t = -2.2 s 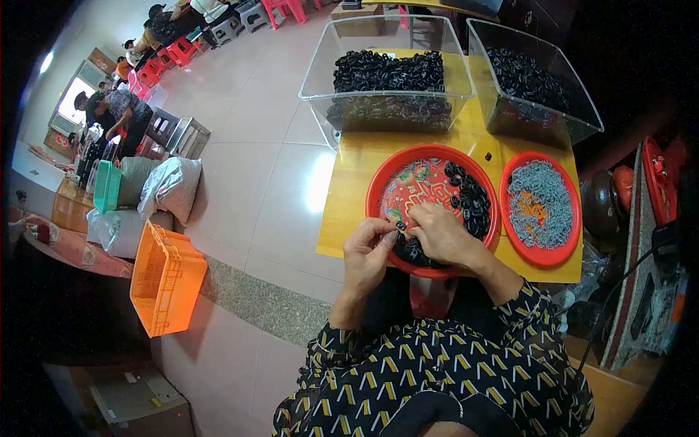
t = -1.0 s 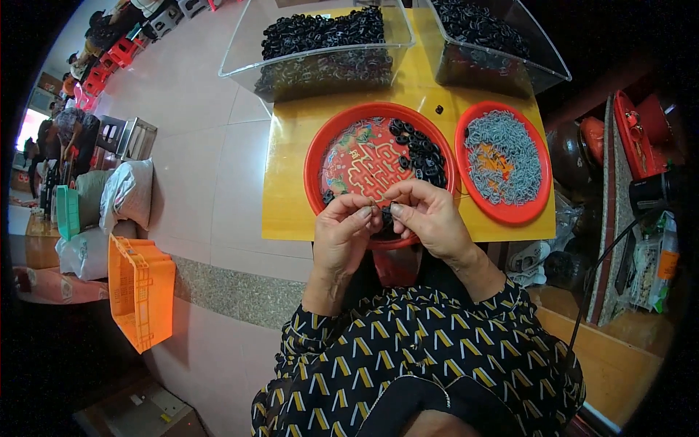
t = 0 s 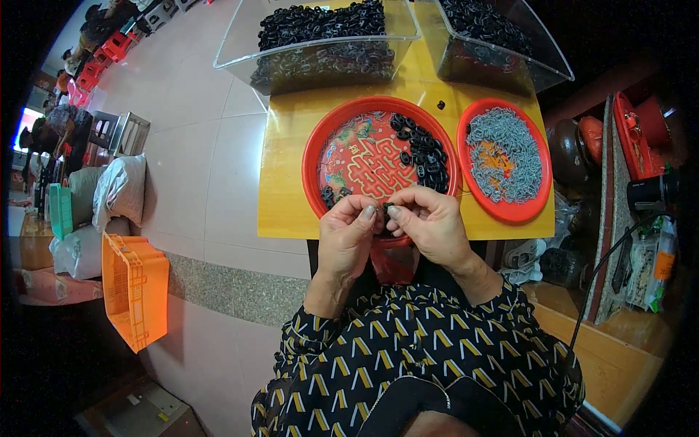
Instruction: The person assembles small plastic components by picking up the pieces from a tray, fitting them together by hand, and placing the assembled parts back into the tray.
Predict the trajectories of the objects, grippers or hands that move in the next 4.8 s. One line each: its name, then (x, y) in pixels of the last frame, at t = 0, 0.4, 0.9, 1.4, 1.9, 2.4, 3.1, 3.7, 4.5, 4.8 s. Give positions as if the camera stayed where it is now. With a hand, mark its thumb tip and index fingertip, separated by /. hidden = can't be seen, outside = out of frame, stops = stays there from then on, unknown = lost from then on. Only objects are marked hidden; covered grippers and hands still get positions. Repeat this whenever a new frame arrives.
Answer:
small black plastic insert: (387, 208) (384, 210) (387, 210) (432, 184) (429, 188) (399, 207) (400, 209) (400, 208) (394, 193) (393, 208)
black oval plastic buckle: hidden hidden hidden hidden (403, 166) (384, 206) (388, 211) (387, 210) (383, 212) (379, 211)
left hand: (370, 207)/(373, 202) (373, 209)/(376, 204) (381, 211)/(382, 210) (399, 170)/(404, 155) (401, 171)/(401, 166) (381, 211)/(381, 193) (384, 218)/(384, 200) (384, 218)/(384, 198) (389, 221)/(387, 200) (381, 223)/(377, 197)
right hand: (392, 211)/(388, 203) (389, 214)/(386, 205) (390, 213)/(388, 210) (434, 182)/(433, 179) (436, 186)/(433, 185) (406, 210)/(407, 203) (406, 214)/(409, 207) (405, 213)/(408, 208) (400, 195)/(397, 190) (402, 208)/(401, 201)

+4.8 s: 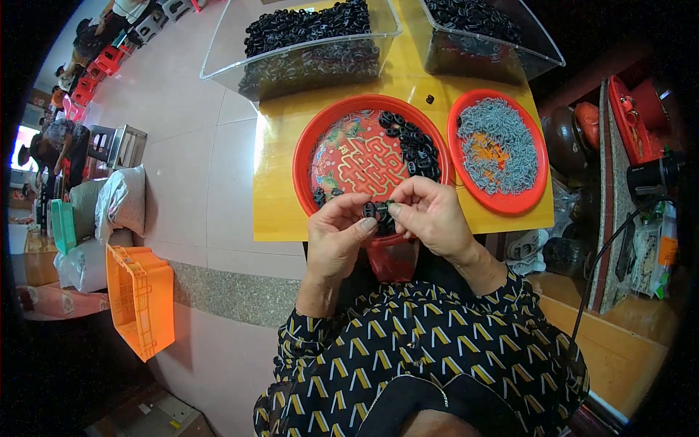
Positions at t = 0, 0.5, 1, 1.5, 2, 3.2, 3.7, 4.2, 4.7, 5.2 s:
black oval plastic buckle: (370, 210) (374, 211) (380, 213) (381, 222) (382, 219) (372, 215) (375, 207) (373, 207) (378, 207) (382, 209)
left hand: (372, 222)/(367, 196) (377, 224)/(371, 198) (380, 226)/(375, 200) (378, 229)/(379, 211) (382, 227)/(381, 211) (370, 221)/(369, 201) (368, 216)/(367, 193) (371, 215)/(370, 190) (379, 217)/(372, 201) (386, 218)/(376, 198)
right hand: (393, 206)/(392, 199) (391, 212)/(392, 206) (388, 213)/(389, 207) (391, 221)/(388, 216) (387, 220)/(390, 220) (383, 203)/(381, 209) (380, 219)/(380, 208) (387, 220)/(378, 212) (388, 210)/(382, 211) (392, 211)/(385, 210)

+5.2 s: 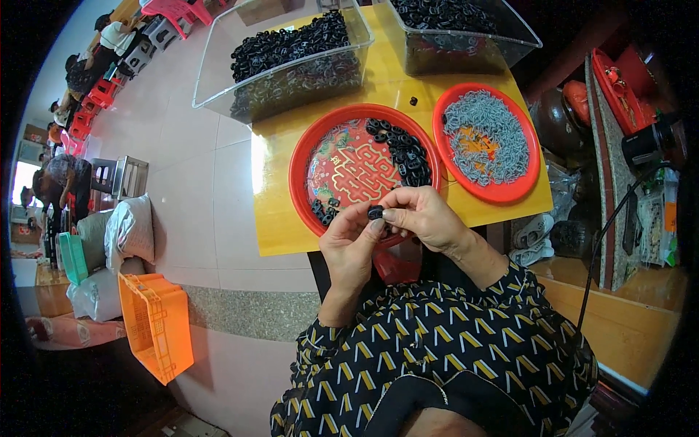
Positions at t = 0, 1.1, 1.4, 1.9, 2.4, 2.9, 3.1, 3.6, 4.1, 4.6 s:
small black plastic insert: hidden hidden hidden hidden hidden hidden hidden hidden (380, 191) (376, 210)
left hand: (380, 221)/(369, 203) (377, 217)/(367, 196) (348, 220)/(340, 207) (317, 214)/(312, 203) (341, 166)/(342, 155) (342, 190)/(339, 186) (341, 196)/(340, 190) (338, 209)/(336, 206) (361, 212)/(359, 204) (364, 213)/(362, 207)
right hand: (385, 214)/(379, 213) (388, 207)/(384, 205) (455, 53)/(448, 51) (379, 129)/(378, 124) (400, 134)/(398, 128) (402, 156)/(398, 153) (397, 161)/(390, 155) (388, 182)/(383, 176) (382, 184)/(376, 181) (381, 208)/(376, 199)

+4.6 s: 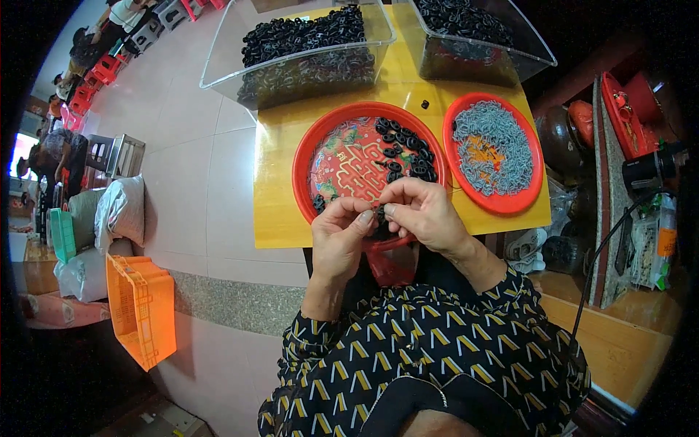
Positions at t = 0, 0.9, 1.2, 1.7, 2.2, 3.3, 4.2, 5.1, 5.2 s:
small black plastic insert: (381, 210) (378, 214) (378, 214) (382, 213) (392, 211) (423, 198) (387, 200) (385, 209) (386, 209)
black oval plastic buckle: hidden hidden hidden hidden hidden hidden (360, 203) (375, 213) (376, 213)
left hand: (370, 212)/(367, 206) (364, 219)/(358, 201) (369, 221)/(362, 203) (379, 220)/(374, 209) (384, 220)/(383, 212) (383, 179)/(384, 171) (357, 204)/(359, 190) (374, 221)/(372, 200) (374, 222)/(373, 201)
right hand: (387, 208)/(382, 199) (384, 221)/(381, 209) (385, 223)/(385, 214) (387, 220)/(387, 215) (398, 215)/(397, 209) (429, 200)/(426, 190) (394, 206)/(392, 199) (389, 214)/(390, 205) (389, 214)/(390, 205)

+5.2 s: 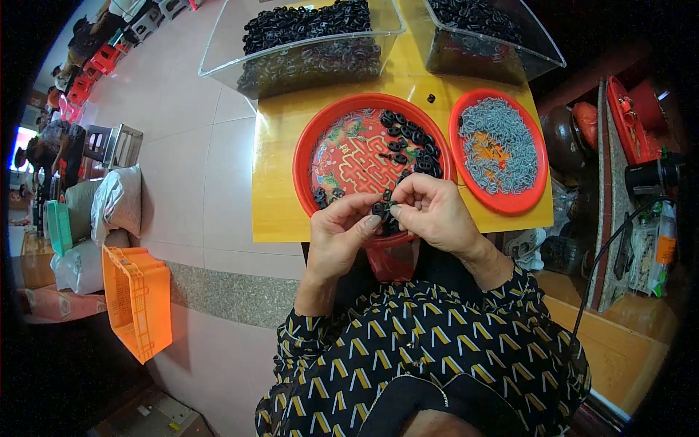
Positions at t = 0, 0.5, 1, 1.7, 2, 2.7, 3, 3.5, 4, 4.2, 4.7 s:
black oval plastic buckle: (379, 209) (381, 208) (386, 217) (378, 206) (377, 206) (378, 208) (377, 204) (388, 193) hidden hidden hidden
left hand: (377, 218)/(376, 196) (379, 217)/(381, 196) (382, 223)/(387, 205) (373, 216)/(374, 194) (374, 215)/(374, 193) (375, 217)/(375, 200) (374, 213)/(371, 194) (377, 216)/(373, 190) (342, 182)/(340, 172) (347, 171)/(348, 162) (365, 139)/(359, 133)
right hand: (393, 211)/(395, 202) (392, 211)/(391, 204) (394, 218)/(394, 211) (396, 205)/(389, 202) (395, 206)/(389, 204) (389, 211)/(382, 200) (390, 207)/(382, 195) (396, 194)/(394, 191) (413, 156)/(410, 149) (391, 194)/(391, 185) (392, 195)/(387, 188)

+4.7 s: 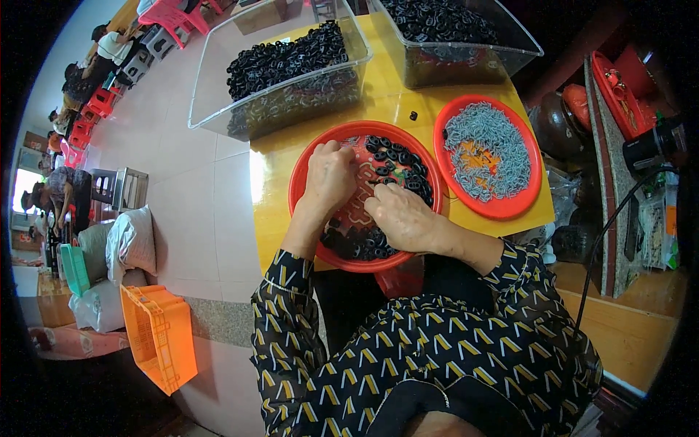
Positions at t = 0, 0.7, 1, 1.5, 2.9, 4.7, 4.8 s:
left hand: (354, 166)/(348, 161) (349, 181)/(349, 175) (347, 190)/(343, 188) (352, 228)/(347, 211) (374, 237)/(369, 228) (364, 234)/(360, 223) (363, 234)/(359, 223)
right hand: (387, 218)/(380, 212) (386, 223)/(387, 218) (388, 223)/(384, 219) (379, 230)/(375, 221) (384, 237)/(382, 236) (379, 229)/(373, 223) (379, 228)/(373, 223)

